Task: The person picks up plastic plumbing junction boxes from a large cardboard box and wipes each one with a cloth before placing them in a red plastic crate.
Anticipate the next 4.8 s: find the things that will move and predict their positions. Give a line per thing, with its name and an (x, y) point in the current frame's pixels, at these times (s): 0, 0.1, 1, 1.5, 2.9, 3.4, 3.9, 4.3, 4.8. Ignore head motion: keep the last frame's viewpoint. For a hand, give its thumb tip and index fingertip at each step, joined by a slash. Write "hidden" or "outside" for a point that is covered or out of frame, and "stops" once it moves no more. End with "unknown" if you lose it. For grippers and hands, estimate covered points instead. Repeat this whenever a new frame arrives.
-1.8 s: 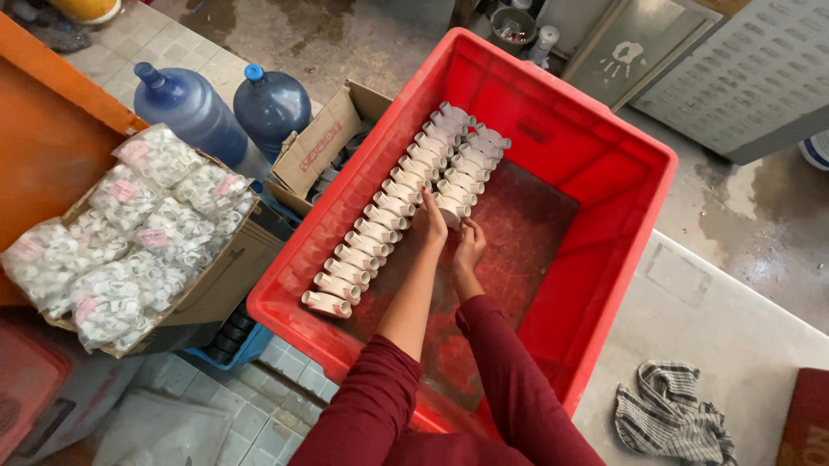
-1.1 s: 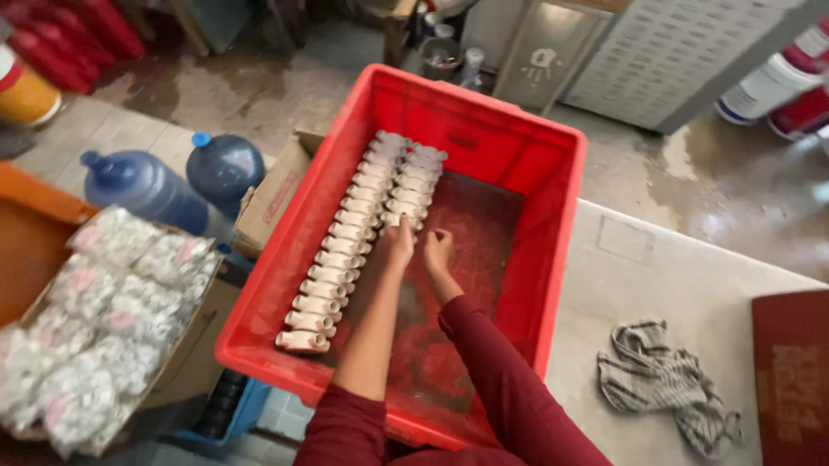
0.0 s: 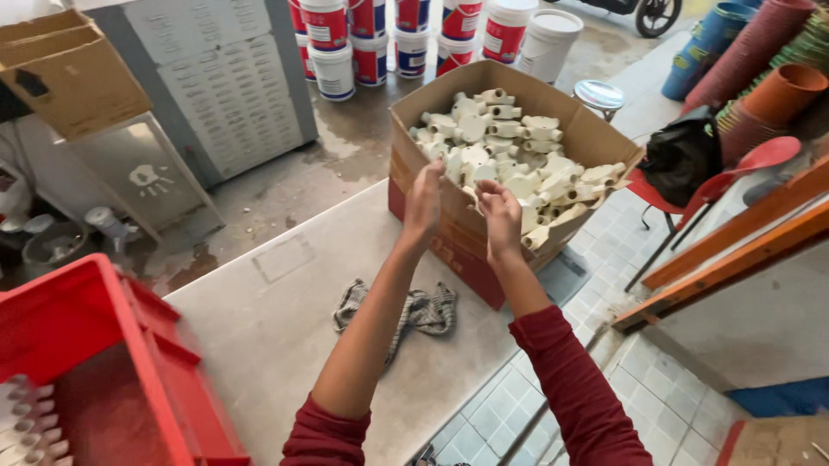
white plastic junction box: hidden hidden (532, 186) (502, 146) (300, 371) (302, 374) (331, 371) (333, 366) (334, 364)
left hand: (440, 162)/(443, 159) (478, 154)/(480, 154) (546, 154)/(529, 193) (528, 120)/(481, 127) (248, 341)/(252, 367) (286, 358)/(261, 373) (346, 390)/(311, 360) stops
right hand: (485, 195)/(482, 182) (519, 185)/(523, 173) (521, 178)/(519, 196) (517, 147)/(518, 141) (293, 352)/(313, 360) (342, 344)/(337, 332) (333, 355)/(328, 350) (348, 365)/(337, 367) (345, 383)/(327, 378)

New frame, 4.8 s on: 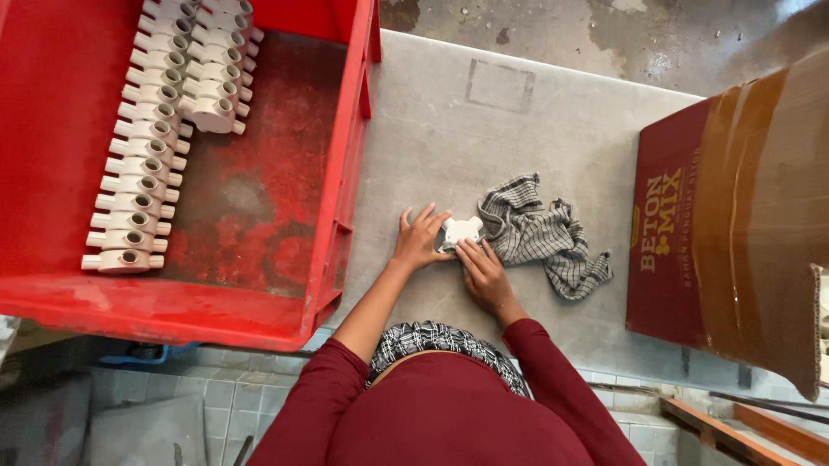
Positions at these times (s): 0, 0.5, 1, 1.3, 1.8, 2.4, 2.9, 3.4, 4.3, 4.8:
right hand: (462, 264)/(454, 247) (467, 262)/(458, 239) (496, 243)/(487, 230) (450, 246)/(445, 227) (459, 241)/(455, 217) (494, 243)/(489, 227) (483, 250)/(475, 240) (476, 221)/(471, 216) (485, 236)/(480, 214) (496, 233)/(496, 226)

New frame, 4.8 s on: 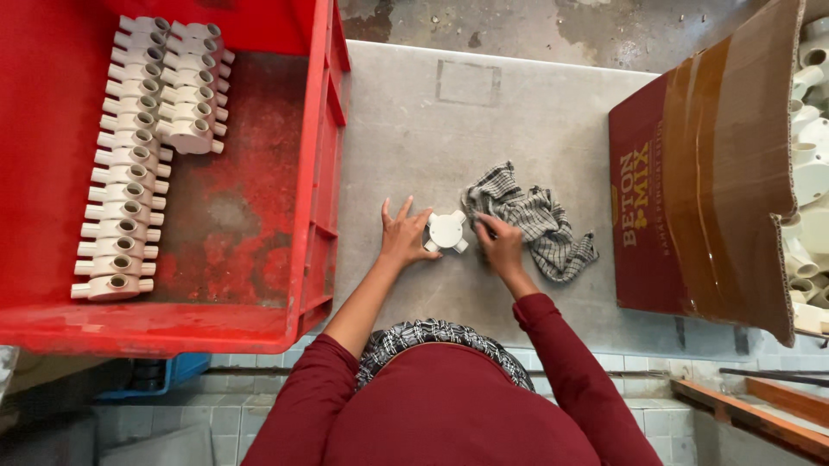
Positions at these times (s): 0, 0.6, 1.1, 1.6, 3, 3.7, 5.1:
right hand: (476, 224)/(475, 216) (432, 251)/(425, 242) (475, 258)/(466, 253) (466, 240)/(454, 224) (453, 218)/(446, 209) (434, 221)/(432, 214) (464, 230)/(464, 205)

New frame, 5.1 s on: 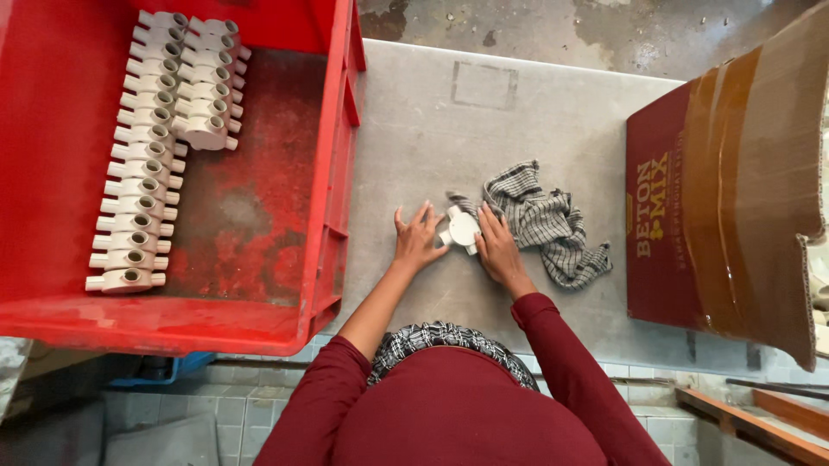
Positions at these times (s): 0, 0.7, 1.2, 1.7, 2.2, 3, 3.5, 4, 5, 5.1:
white plastic junction box: (462, 229) (458, 234) (462, 229) (479, 229) (478, 224) (440, 240) stops
black and white checked cloth: (541, 221) (535, 224) (544, 224) (562, 233) (560, 239) (549, 234) (540, 233) (528, 230) stops
left hand: (446, 249)/(441, 216) (466, 259)/(453, 206) (473, 256)/(449, 207) (478, 265)/(479, 204) (473, 247)/(494, 214) (441, 259)/(432, 219) (443, 266)/(427, 228) (438, 264)/(424, 230) (442, 261)/(430, 223) (442, 258)/(429, 226)
right hand: (475, 233)/(476, 208) (462, 245)/(458, 232) (481, 238)/(483, 223) (525, 256)/(524, 243) (526, 261)/(530, 256) (465, 245)/(471, 247) (446, 264)/(440, 241) (431, 251)/(427, 224) (455, 225)/(449, 213) (436, 235)/(425, 219)

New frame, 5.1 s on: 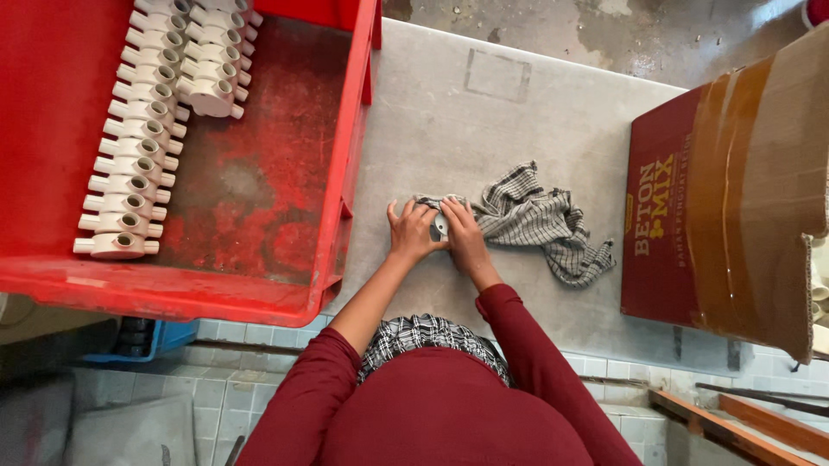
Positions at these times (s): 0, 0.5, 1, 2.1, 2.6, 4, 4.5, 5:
black and white checked cloth: (539, 220) (541, 221) (545, 222) (547, 217) (557, 216) stops
right hand: (447, 220)/(438, 203) (484, 210)/(476, 203) (477, 245)/(469, 237) (447, 225)/(438, 215) (511, 228)/(507, 220) (466, 206)/(452, 201) (472, 215)/(467, 211) (461, 209)/(454, 204)

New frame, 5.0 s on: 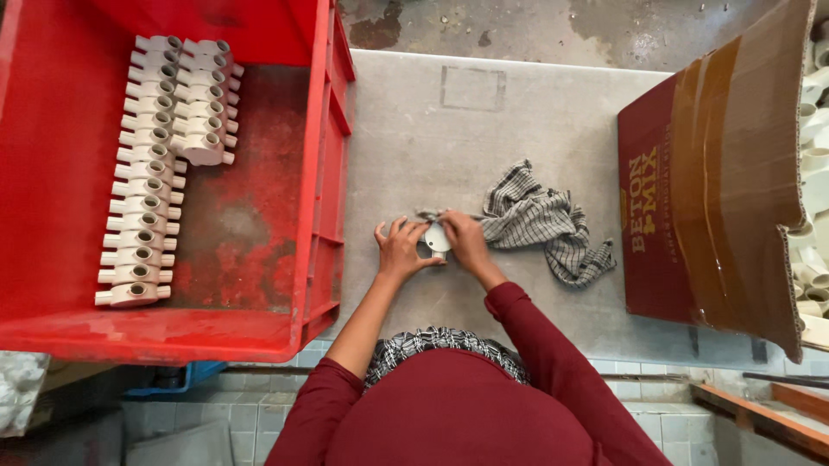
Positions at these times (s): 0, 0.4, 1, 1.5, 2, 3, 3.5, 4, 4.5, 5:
white plastic junction box: (439, 238) (440, 235) (441, 236) (439, 230) (433, 230) (431, 231) (437, 230) (435, 225) (411, 179) (233, 139)
black and white checked cloth: (540, 221) (542, 218) (539, 221) (541, 219) (521, 230) (522, 227) (543, 226) (538, 232) stops
left hand: (442, 262)/(429, 226) (440, 264)/(429, 222) (442, 264)/(429, 224) (444, 258)/(427, 219) (439, 256)/(417, 218) (440, 256)/(420, 221) (442, 257)/(419, 215) (437, 199)/(423, 221) (418, 166)/(396, 164) (180, 119)/(201, 102)
right hand: (444, 223)/(436, 219) (488, 234)/(482, 229) (470, 234)/(464, 228) (478, 233)/(471, 223) (457, 240)/(459, 228) (443, 230)/(434, 219) (489, 243)/(501, 218) (434, 217)/(437, 222) (406, 193)/(423, 163) (232, 172)/(245, 115)

